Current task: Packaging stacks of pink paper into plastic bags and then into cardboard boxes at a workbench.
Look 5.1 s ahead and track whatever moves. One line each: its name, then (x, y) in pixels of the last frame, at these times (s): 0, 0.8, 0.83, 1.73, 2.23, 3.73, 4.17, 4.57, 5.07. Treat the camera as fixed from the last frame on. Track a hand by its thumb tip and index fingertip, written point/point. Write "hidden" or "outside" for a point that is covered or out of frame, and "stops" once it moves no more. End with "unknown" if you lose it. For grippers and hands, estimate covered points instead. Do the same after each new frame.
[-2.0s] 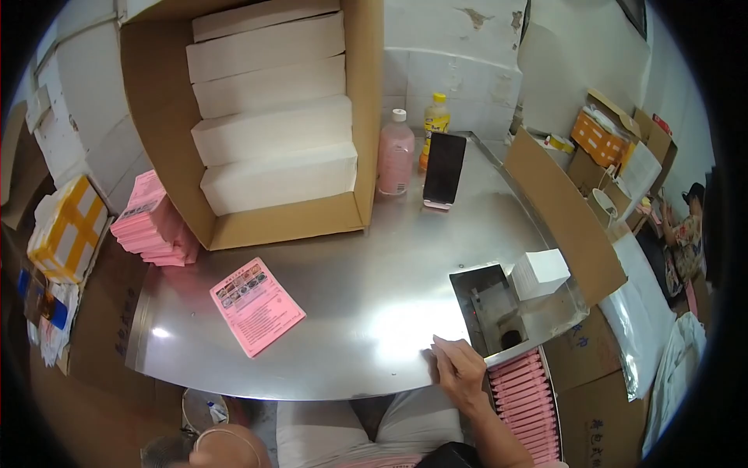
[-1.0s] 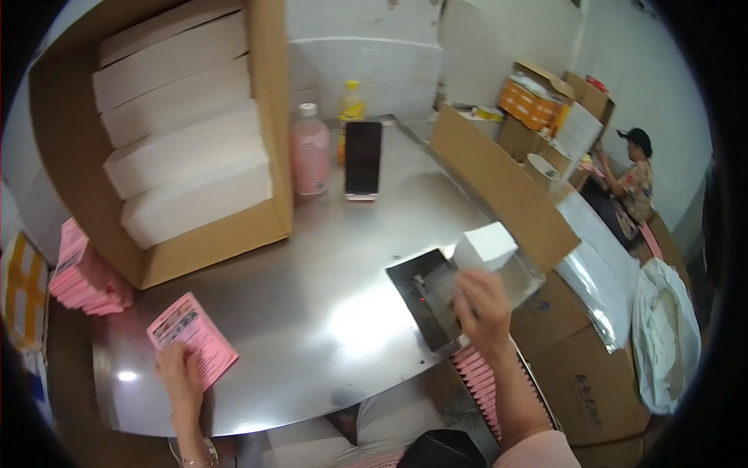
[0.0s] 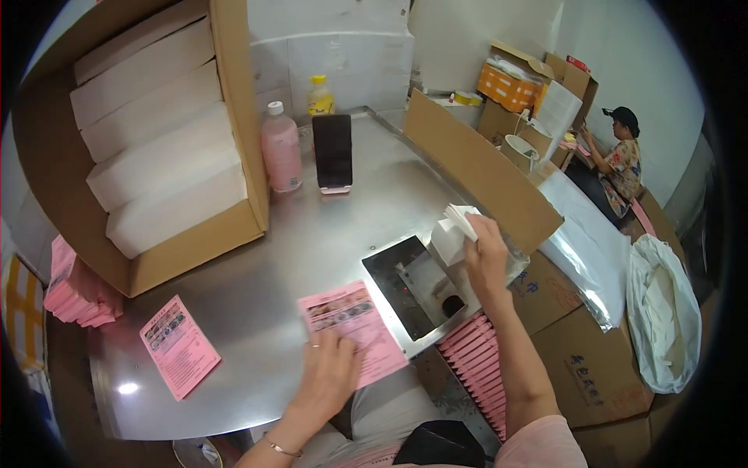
pink printed pouch: (352, 336) (332, 323) (330, 323) (330, 332) (377, 341) (437, 288) hidden hidden hidden
pink printed pouch: (180, 346) (180, 346) (180, 346) (180, 346) (180, 346) (184, 349) (357, 326) (330, 327) (316, 315)
small bunch of white tissues: (463, 221) (344, 329) (341, 328) hidden hidden hidden hidden hidden hidden
small bunch of white tissues: hidden hidden hidden hidden hidden (456, 234) (349, 364) (333, 311) hidden
left hand: (360, 358)/(352, 349) (354, 366)/(328, 319) (351, 364)/(326, 319) (349, 358)/(318, 336) (366, 358)/(368, 342) (180, 358)/(178, 352) (352, 375)/(342, 334) (345, 355)/(327, 320) (346, 348)/(306, 322)
right hand: (464, 241)/(463, 220) (367, 344)/(351, 333) (366, 345)/(349, 332) (460, 237)/(464, 238) (469, 239)/(465, 222) (459, 240)/(464, 235) (381, 370)/(365, 354) (390, 312)/(381, 297) (459, 240)/(459, 240)

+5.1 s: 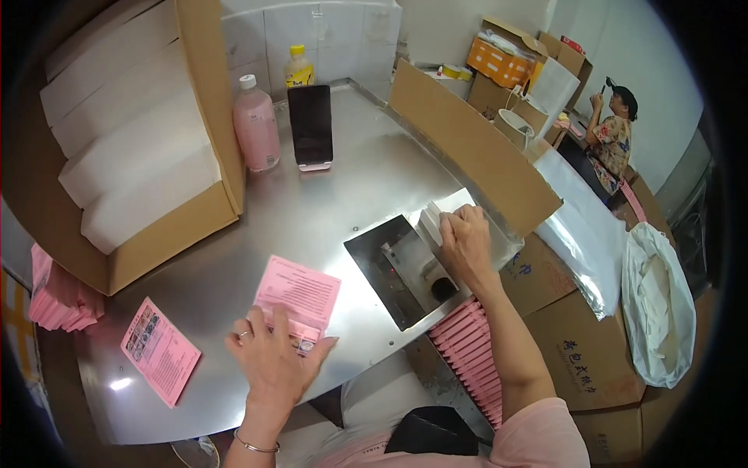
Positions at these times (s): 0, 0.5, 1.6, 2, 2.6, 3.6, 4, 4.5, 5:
pink printed pouch: (293, 307) (339, 318) (433, 286) hidden hidden hidden hidden hidden hidden
pink printed pouch: (160, 350) (160, 350) (281, 329) (336, 322) (311, 310) (363, 278) (420, 271) (420, 271) hidden
pink printed pouch: hidden hidden (164, 364) (164, 364) (164, 364) (164, 364) (160, 357) (269, 325) (335, 337)
small bunch of white tissues: (437, 219) (338, 361) hidden hidden hidden hidden hidden hidden hidden
small bunch of white tissues: hidden hidden (443, 218) (346, 331) hidden hidden hidden hidden hidden
small bunch of white tissues: hidden hidden hidden hidden (439, 221) (362, 265) hidden hidden hidden
left hand: (326, 341)/(283, 315) (331, 365)/(321, 314) (284, 359)/(279, 334) (347, 362)/(323, 319) (339, 339)/(311, 306) (303, 373)/(300, 340) (166, 376)/(156, 362) (276, 349)/(275, 340) (327, 354)/(322, 341)
right hand: (444, 221)/(444, 220) (357, 374)/(340, 360) (454, 224)/(453, 212) (356, 360)/(343, 349) (439, 229)/(444, 227) (367, 279)/(367, 266) (436, 235)/(445, 229) (444, 229)/(451, 230) (439, 239)/(438, 218)

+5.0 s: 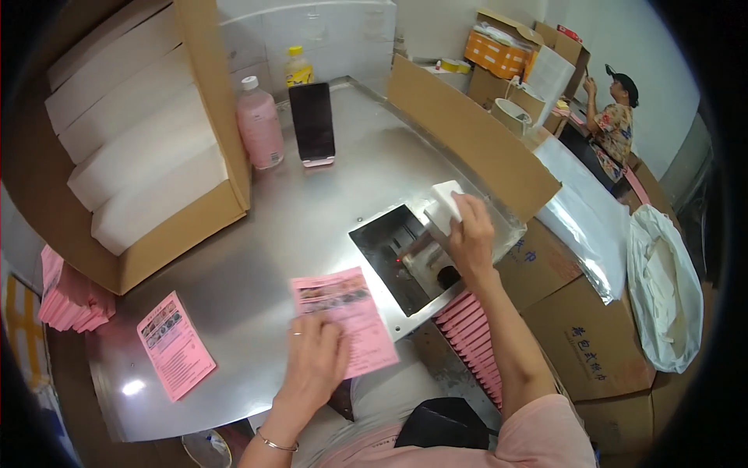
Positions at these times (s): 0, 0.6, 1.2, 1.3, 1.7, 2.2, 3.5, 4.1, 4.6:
pink printed pouch: (344, 324) (306, 315) (286, 297) (267, 300) (249, 314) (248, 320) (232, 330) stops
thin stack of white tissues: hidden (454, 211) (475, 214) (476, 215) (475, 213) (474, 212) (475, 214) (472, 215) (478, 218)
left hand: (336, 343)/(330, 329) (328, 352)/(305, 319) (307, 333)/(279, 304) (295, 332)/(267, 304) (257, 329)/(241, 312) (267, 336)/(235, 331) (264, 351)/(246, 327) stops
right hand: (443, 226)/(442, 205) (380, 274)/(388, 256) (458, 232)/(461, 222) (458, 233)/(464, 220) (452, 233)/(464, 217) (459, 232)/(468, 216) (466, 228)/(470, 221) (464, 227)/(466, 222) (512, 223)/(521, 205)

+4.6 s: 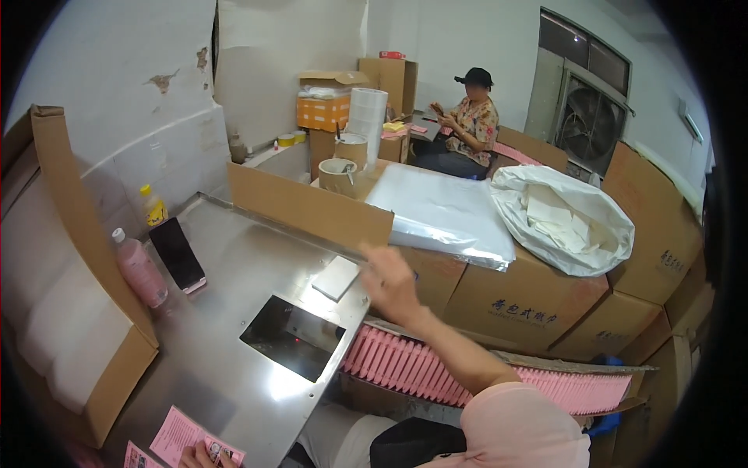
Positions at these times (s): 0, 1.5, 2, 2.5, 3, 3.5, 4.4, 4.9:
long stack of white tissues: (82, 357) (82, 357) (82, 357) (82, 357) (81, 352) (85, 352) (84, 353) (68, 393)
left hand: (221, 452)/(201, 443) (224, 451)/(205, 447) (233, 452)/(205, 452) outside (93, 409)/(71, 406) (83, 386)/(57, 392) (82, 382)/(51, 377) unknown
right hand: (366, 266)/(367, 247) (273, 398)/(264, 390) (283, 389)/(274, 384) (200, 375)/(181, 353) (122, 325)/(131, 291) (109, 328)/(126, 287) (112, 330)/(111, 289) (116, 364)/(110, 313)

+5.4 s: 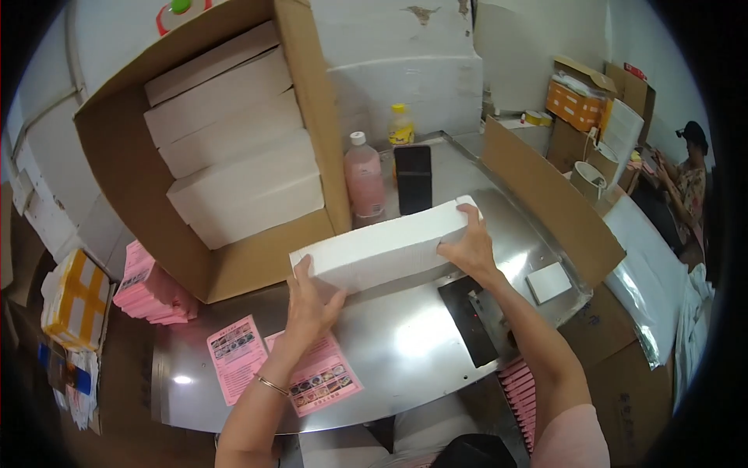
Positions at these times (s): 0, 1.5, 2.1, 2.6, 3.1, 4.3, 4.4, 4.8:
long stack of white tissues: (386, 247) (390, 258) (375, 262) (369, 264) (354, 270) (392, 242) (404, 236) (443, 231)
block of white tissues: hidden hidden (510, 206) (528, 218) (528, 218) (528, 218) (528, 218) (540, 251)
block of white tissues: hidden hidden hidden hidden (486, 205) (501, 216) (501, 216) (515, 240)
block of white tissues: hidden hidden hidden hidden hidden (461, 224) (461, 224) (478, 239)
left hand: (340, 290)/(302, 257) (340, 302)/(312, 280) (328, 300)/(284, 264) (325, 293)/(297, 258) (319, 289)/(296, 270) (385, 240)/(391, 242) (393, 236)/(398, 238) (429, 229)/(434, 235)
right hand: (442, 246)/(464, 205) (455, 269)/(468, 239) (500, 244)/(506, 218) (408, 289)/(415, 249) (478, 244)/(474, 219) (540, 208)/(552, 197) (542, 207)/(544, 203) (566, 245)/(548, 243)

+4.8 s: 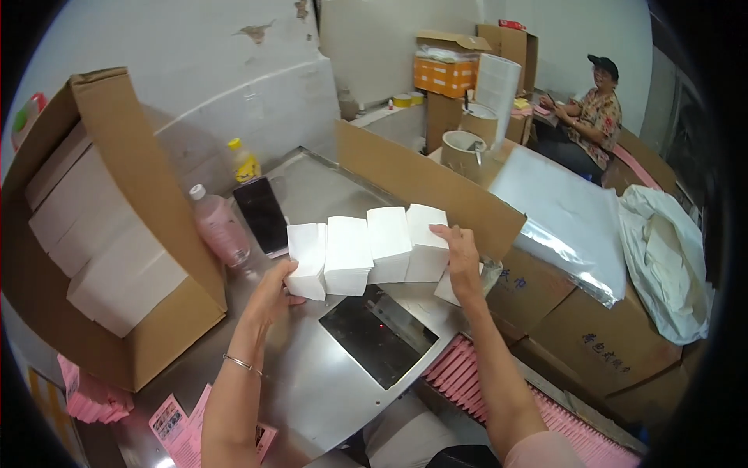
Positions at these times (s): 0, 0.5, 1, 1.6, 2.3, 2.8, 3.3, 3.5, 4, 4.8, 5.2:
pink printed pouch: (222, 433) (222, 433) (222, 433) (234, 413) (242, 407) (249, 411) (267, 415) (280, 412) (280, 376) (353, 371) (353, 371)
pink printed pouch: (172, 427) (172, 427) (172, 427) (172, 427) (172, 427) (172, 427) (172, 427) (172, 427) (172, 427) (182, 433) (295, 400)
thin stack of white tissues: (450, 287) (450, 287) (450, 287) (432, 301) hidden hidden hidden hidden hidden hidden hidden
long stack of white tissues: (307, 260) (339, 209) (341, 191) stops
block of white tissues: (389, 243) (404, 231) (395, 219) stops
block of white tissues: (348, 255) (368, 221) (366, 204) stops
left hand: (294, 261)/(306, 263) (328, 209)/(321, 216) (342, 276)/(336, 263) (254, 429)/(230, 408) (272, 422)/(250, 410) (276, 417)/(257, 412) (299, 411)/(281, 406) (314, 411)/(300, 398) (329, 417)/(297, 379) (190, 443)/(187, 441) (316, 415)/(309, 410)
right hand: (453, 229)/(433, 232) (480, 250)/(457, 243) (465, 260)/(456, 253) (423, 323)/(424, 307) (415, 238)/(415, 227) (418, 237)/(418, 231) (420, 242)/(417, 229) (424, 246)/(412, 223) (323, 366)/(315, 355) (417, 242)/(420, 235) (422, 243)/(418, 229)

